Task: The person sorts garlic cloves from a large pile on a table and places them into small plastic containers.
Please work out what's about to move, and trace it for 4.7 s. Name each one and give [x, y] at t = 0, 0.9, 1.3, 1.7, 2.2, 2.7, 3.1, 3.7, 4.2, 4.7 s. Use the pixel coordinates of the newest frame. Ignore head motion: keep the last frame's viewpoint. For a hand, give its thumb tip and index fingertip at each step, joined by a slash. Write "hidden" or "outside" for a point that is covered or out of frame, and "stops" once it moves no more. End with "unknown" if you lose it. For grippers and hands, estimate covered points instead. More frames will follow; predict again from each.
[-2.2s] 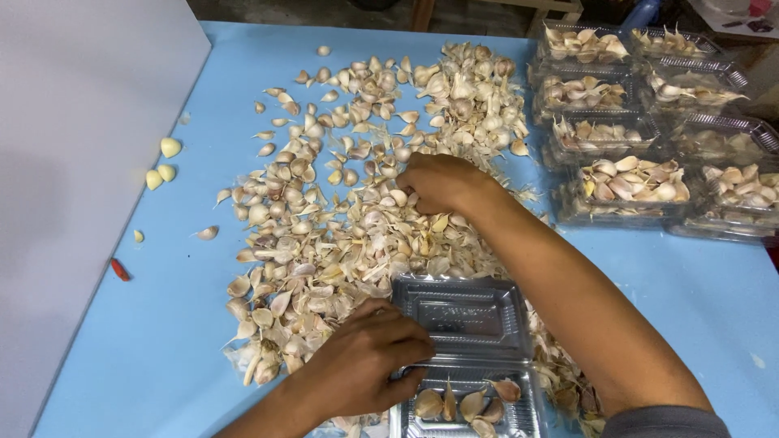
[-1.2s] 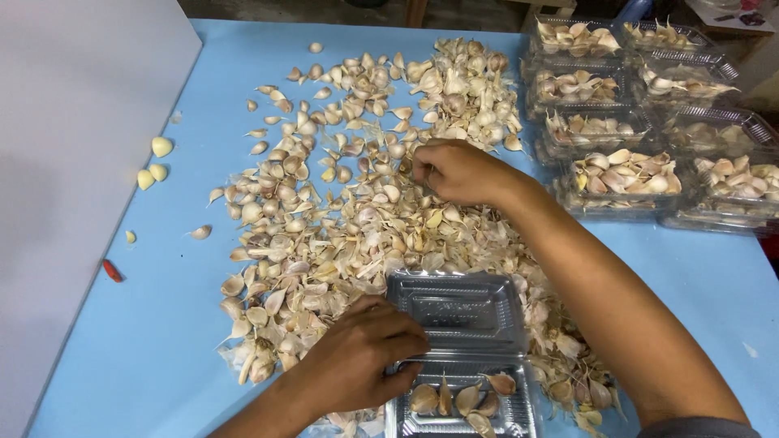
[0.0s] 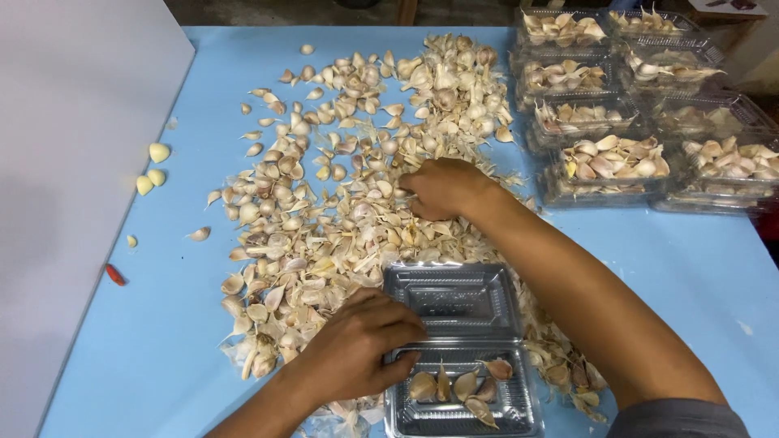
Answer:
pale garlic cloves: hidden [471, 245] [464, 396] [478, 403] [496, 412] stops
right hand: [418, 203]/[403, 189] [457, 265]/[458, 270] [471, 410]/[464, 397] [471, 420]/[453, 418] [447, 241]/[429, 226] [447, 238]/[416, 207] [454, 228]/[403, 209] [440, 226]/[403, 215] [447, 226]/[408, 222] [447, 220]/[448, 212]

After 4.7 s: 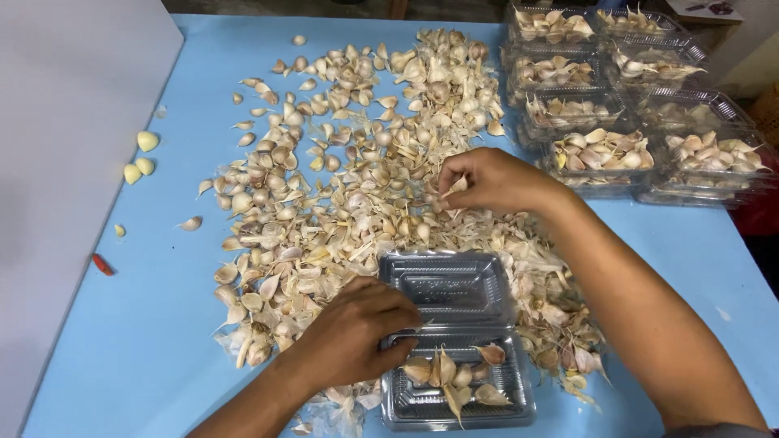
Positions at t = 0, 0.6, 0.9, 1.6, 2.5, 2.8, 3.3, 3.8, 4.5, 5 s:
small handful of garlic cloves: [456, 189] [453, 318] [467, 332] [491, 347] [491, 357] stops
left hand: [415, 342]/[421, 325] [435, 356]/[433, 317] [437, 362]/[442, 324] [419, 381]/[414, 357] [354, 254]/[347, 232] [371, 271]/[358, 235] [406, 300]/[400, 276] [410, 306]/[407, 281] [422, 322]/[420, 303] [423, 320]/[423, 302]
right hand: [442, 208]/[444, 201] [442, 345]/[436, 332] [447, 357]/[445, 339] [469, 357]/[459, 353] [433, 326]/[431, 327] [485, 293]/[485, 295] [444, 322]/[437, 318] [480, 304]/[478, 298] [491, 363]/[486, 358] [491, 349]/[499, 352]

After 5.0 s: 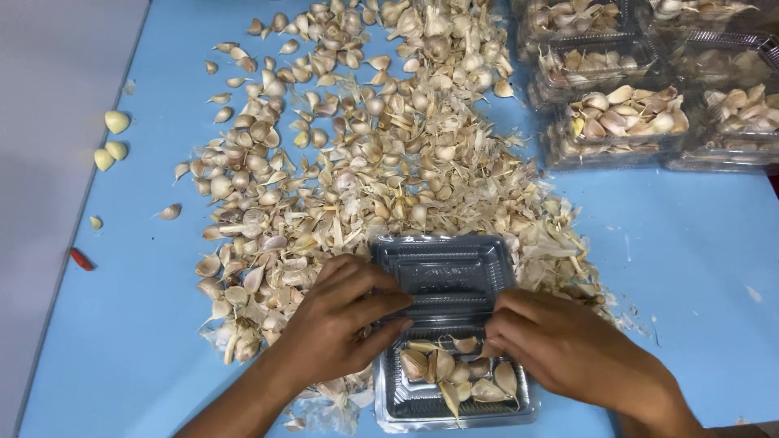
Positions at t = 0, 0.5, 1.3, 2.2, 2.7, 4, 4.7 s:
few beige garlic cloves: hidden hidden hidden [367, 95] [365, 106] [437, 339] [470, 351]
left hand: [413, 324]/[413, 303] [414, 332]/[411, 309] [408, 338]/[412, 317] [405, 334]/[402, 319] [406, 334]/[407, 315] [428, 355]/[428, 332] [426, 376]/[421, 359]
right hand: [492, 345]/[501, 347] [566, 272]/[544, 248] [417, 112]/[404, 122] [364, 118]/[360, 89] [371, 121]/[371, 103] [442, 354]/[448, 343] [487, 354]/[484, 349]

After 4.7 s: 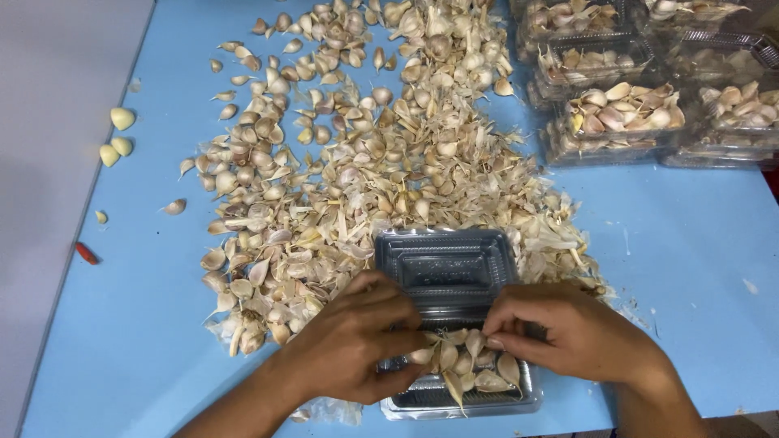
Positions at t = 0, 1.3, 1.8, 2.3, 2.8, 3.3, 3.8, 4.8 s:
few beige garlic cloves: [473, 342] [459, 353] [460, 354] [459, 348] hidden hidden hidden hidden
left hand: [431, 363]/[426, 347] [413, 384]/[435, 375] [428, 385]/[431, 382] [424, 388]/[429, 375] [423, 359]/[415, 352] [416, 341]/[419, 337] [413, 334]/[433, 325] [415, 336]/[432, 327]
right hand: [491, 343]/[487, 339] [485, 389]/[472, 365] [472, 376]/[483, 359] [456, 306]/[450, 279] [350, 71]/[343, 67] [313, 53]/[321, 47] [313, 72]/[319, 50] [317, 78]/[320, 65]

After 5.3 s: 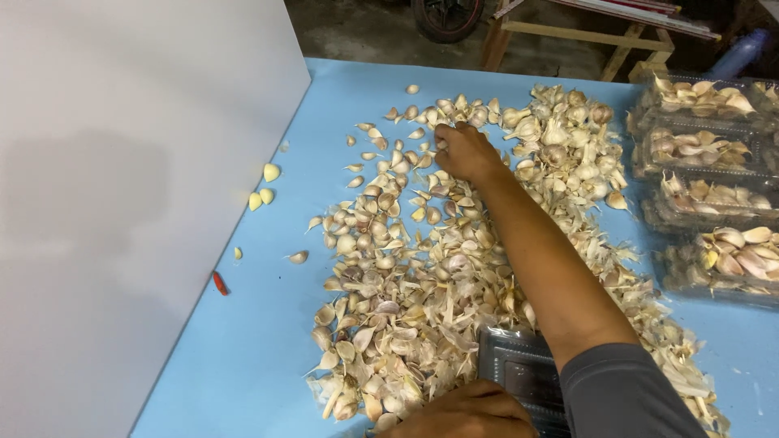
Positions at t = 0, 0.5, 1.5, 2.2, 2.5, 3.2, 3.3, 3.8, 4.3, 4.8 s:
handful of unpeeled garlic cloves: [442, 144] [450, 141] outside outside stops
slender garlic piece with dry stem: hidden hidden hidden outside outside outside outside [613, 343] hidden hidden
right hand: [443, 156]/[440, 148] [446, 151]/[445, 137] outside outside outside outside outside [605, 355]/[601, 336] outside outside

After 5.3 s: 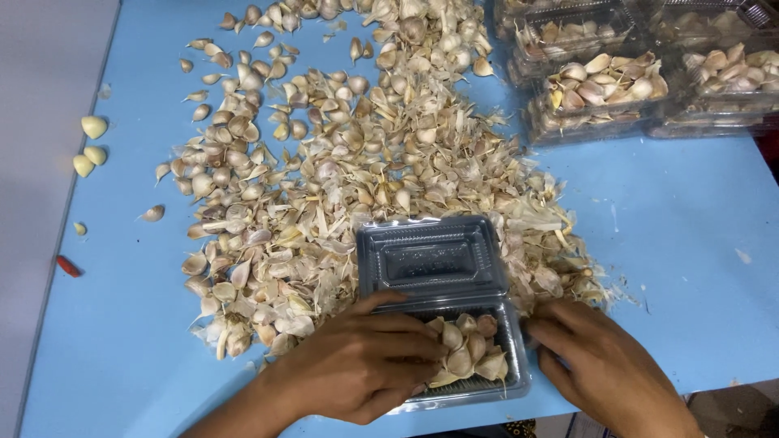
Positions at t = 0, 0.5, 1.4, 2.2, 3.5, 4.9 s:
pinkish white garlic clove: hidden [512, 343] [487, 338] [493, 337] stops
left hand: [423, 383]/[436, 377] [427, 379]/[436, 365] [386, 338]/[400, 328] [367, 276]/[348, 248] [368, 281]/[361, 239] [371, 305]/[377, 292]
right hand: [535, 347]/[519, 333] [504, 354]/[502, 321] [481, 375]/[477, 356] [498, 289]/[504, 262] [512, 295]/[544, 235] [523, 293]/[543, 272]

